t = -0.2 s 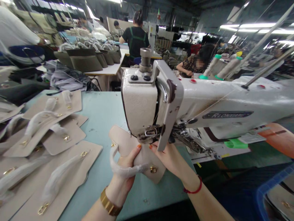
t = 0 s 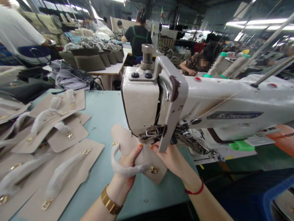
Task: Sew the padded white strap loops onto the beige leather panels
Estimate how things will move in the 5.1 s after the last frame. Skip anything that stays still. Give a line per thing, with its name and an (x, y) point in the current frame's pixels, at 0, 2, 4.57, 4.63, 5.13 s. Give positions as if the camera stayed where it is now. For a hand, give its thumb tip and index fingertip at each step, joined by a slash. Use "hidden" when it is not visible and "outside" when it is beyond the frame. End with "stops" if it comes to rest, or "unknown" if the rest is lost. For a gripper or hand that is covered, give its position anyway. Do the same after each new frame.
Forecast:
beige leather panel with white strap loop: (138, 155) (130, 149) (120, 146) stops
right hand: (153, 146)/(153, 154) (143, 152)/(140, 165) (146, 182)/(143, 191) (147, 179)/(144, 189) (138, 147)/(132, 155)

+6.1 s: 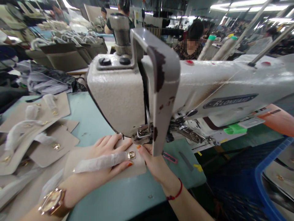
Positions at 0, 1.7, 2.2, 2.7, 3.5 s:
beige leather panel with white strap loop: (106, 162) (103, 154) (108, 156) (103, 137) (100, 154)
right hand: (139, 146)/(138, 157) (142, 151)/(136, 167) (140, 142)/(134, 158) (136, 139)/(130, 154) (145, 178)/(144, 185)

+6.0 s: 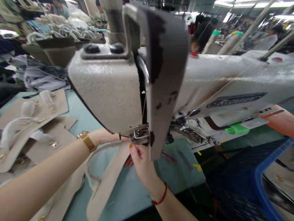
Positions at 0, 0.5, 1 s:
beige leather panel with white strap loop: (110, 177) (120, 187) (127, 190)
right hand: (131, 145)/(129, 158) (133, 148)/(134, 158) (136, 147)/(138, 158)

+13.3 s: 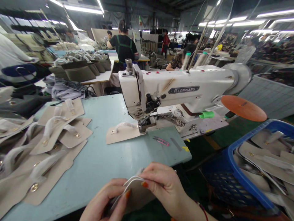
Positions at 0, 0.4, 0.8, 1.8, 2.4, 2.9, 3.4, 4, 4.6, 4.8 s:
beige leather panel with white strap loop: (136, 196) (135, 196) (134, 196) (131, 189) (125, 173) (109, 158) (129, 129) stops
right hand: (142, 184)/(134, 180) (139, 184)/(130, 179) (137, 181)/(132, 182) (142, 165)/(144, 174) (139, 182)/(133, 185) (129, 168)/(124, 177) (137, 130)/(136, 138) (139, 126)/(137, 135) stops

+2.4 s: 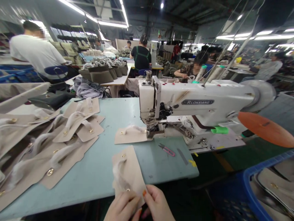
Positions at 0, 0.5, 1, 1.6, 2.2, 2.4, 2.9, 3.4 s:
beige leather panel with white strap loop: (129, 177) (117, 158) (138, 133) (140, 133) (139, 134) (139, 134) (139, 132) (138, 131)
right hand: (142, 189)/(135, 190) (134, 172)/(129, 180) (145, 135)/(143, 143) (147, 131)/(144, 140) (146, 133)/(145, 141) (146, 133)/(145, 141) (146, 132)/(143, 139) (142, 154)/(141, 161)

